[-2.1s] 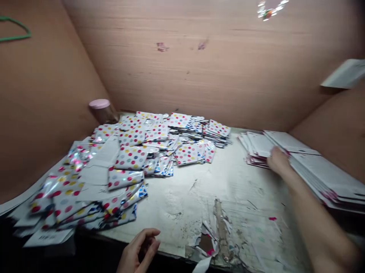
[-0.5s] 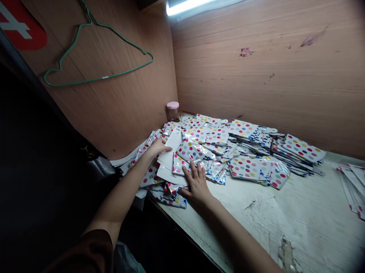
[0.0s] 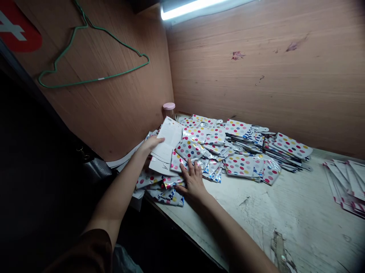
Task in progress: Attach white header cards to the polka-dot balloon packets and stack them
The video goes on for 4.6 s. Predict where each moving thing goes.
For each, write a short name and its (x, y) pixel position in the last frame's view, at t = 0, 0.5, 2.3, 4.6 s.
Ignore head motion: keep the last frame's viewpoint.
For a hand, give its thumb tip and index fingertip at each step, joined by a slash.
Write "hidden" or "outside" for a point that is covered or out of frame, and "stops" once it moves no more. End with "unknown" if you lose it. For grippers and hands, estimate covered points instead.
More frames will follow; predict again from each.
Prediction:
stack of white card sleeves: (167, 146) (185, 170) (258, 202) (258, 202)
white card sleeve: hidden hidden (123, 242) outside
left hand: (165, 137)/(164, 138) (162, 162)/(165, 161) (110, 248)/(145, 205) (259, 251)/(258, 239)
right hand: (177, 186)/(181, 165) (213, 192)/(206, 176) (190, 268)/outside outside/(223, 253)

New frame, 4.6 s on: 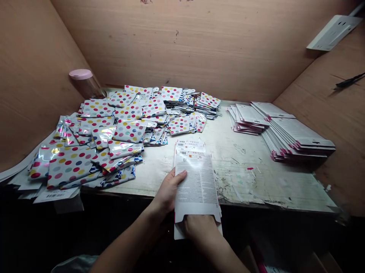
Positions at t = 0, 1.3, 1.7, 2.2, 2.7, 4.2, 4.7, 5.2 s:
white card sleeve: (196, 188) (191, 177) (190, 178) (190, 177) (191, 177) (188, 166) (190, 172) (235, 172)
left hand: (189, 172)/(190, 166) (189, 212)/(191, 180) (189, 212)/(191, 180) (189, 212)/(190, 180) (189, 212)/(191, 180) (180, 183)/(169, 189) (179, 174)/(171, 166) (177, 175)/(168, 165)
right hand: (178, 209)/(173, 191) (199, 187)/(198, 190) (199, 186)/(198, 190) (199, 186)/(198, 190) (202, 188)/(201, 190) (196, 190)/(191, 183) (199, 190)/(189, 181) (272, 188)/(259, 175)

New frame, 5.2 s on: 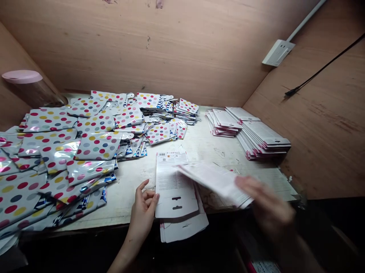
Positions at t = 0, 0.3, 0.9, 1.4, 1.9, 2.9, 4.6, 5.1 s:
white card sleeve: (217, 182) (236, 138) (234, 142) (183, 202) (174, 207) (191, 203) (231, 148) (231, 148)
white card sleeve: (174, 188) (174, 186) (169, 180) (167, 171) (164, 170) (143, 196) hidden (74, 203)
polka-dot balloon packet: (159, 133) (159, 133) (159, 133) (159, 133) (159, 133) (159, 133) (159, 133) (164, 171)
left hand: (159, 192)/(148, 181) (160, 194)/(154, 184) (158, 194)/(153, 186) (160, 195)/(169, 191) (155, 200)/(162, 196) (135, 192)/(133, 185) unknown
right hand: (251, 194)/(239, 183) (247, 140)/(242, 136) (246, 149)/(239, 144) (208, 221)/(197, 209) (194, 235)/(183, 219) (223, 216)/(206, 203) (163, 157)/(159, 151) (183, 178)/(167, 167)

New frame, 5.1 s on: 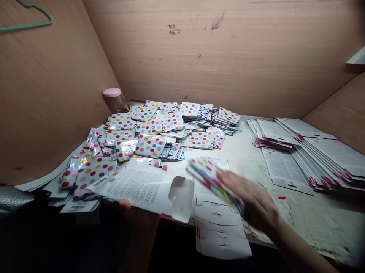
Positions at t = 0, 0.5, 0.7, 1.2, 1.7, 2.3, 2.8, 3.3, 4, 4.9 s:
white card sleeve: (143, 190) (159, 196) (166, 192) (169, 192) (193, 191) (216, 190) (213, 196) (211, 195) (214, 197) (229, 193)
polka-dot balloon packet: (212, 180) (218, 207) (219, 208) (222, 218) (216, 236) hidden hidden hidden hidden hidden
left hand: (124, 193)/(144, 162) (152, 218)/(174, 172) (150, 206)/(169, 168) (152, 199)/(175, 168) unknown
right hand: (232, 192)/(217, 178) (222, 231)/(206, 210) (222, 224)/(208, 206) (227, 243)/(213, 228) (220, 263)/(205, 230) (239, 219)/(230, 212) (225, 214)/(223, 218) (226, 216)/(223, 217) (254, 265)/(243, 264) (248, 209)/(243, 191)

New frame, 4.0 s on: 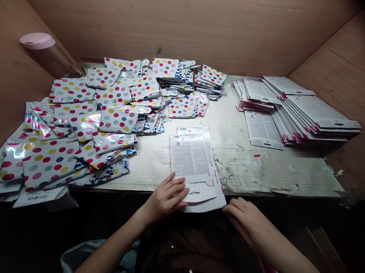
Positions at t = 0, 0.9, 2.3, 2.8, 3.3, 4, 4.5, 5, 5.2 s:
white card sleeve: (191, 165) (202, 159) (266, 130) stops
white card sleeve: hidden hidden (150, 197) (126, 188) (96, 178) (111, 177) (151, 186) (185, 194) (191, 165)
polka-dot balloon packet: (182, 107) (182, 107) (182, 107) (181, 106) (191, 151) (190, 180) (195, 185) hidden hidden
left hand: (187, 204)/(191, 191) (183, 173)/(188, 173) unknown
right hand: (226, 212)/(217, 212) (224, 170)/(220, 156) (192, 190)/(179, 187) (187, 123)/(184, 124) (217, 159)/(199, 144) (217, 209)/(196, 192) (191, 230)/(178, 218) (188, 203)/(169, 186) (214, 213)/(198, 203)

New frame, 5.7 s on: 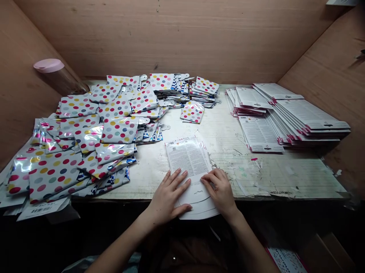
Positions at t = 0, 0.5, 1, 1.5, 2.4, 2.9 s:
white card sleeve: (190, 168) (189, 168) (189, 168) (191, 170) (183, 161) (204, 154)
right hand: (205, 178)/(203, 181) (204, 177)/(203, 180) (203, 176)/(203, 180) (242, 217)/(234, 221) (182, 185)/(182, 169) (220, 171)/(214, 156)

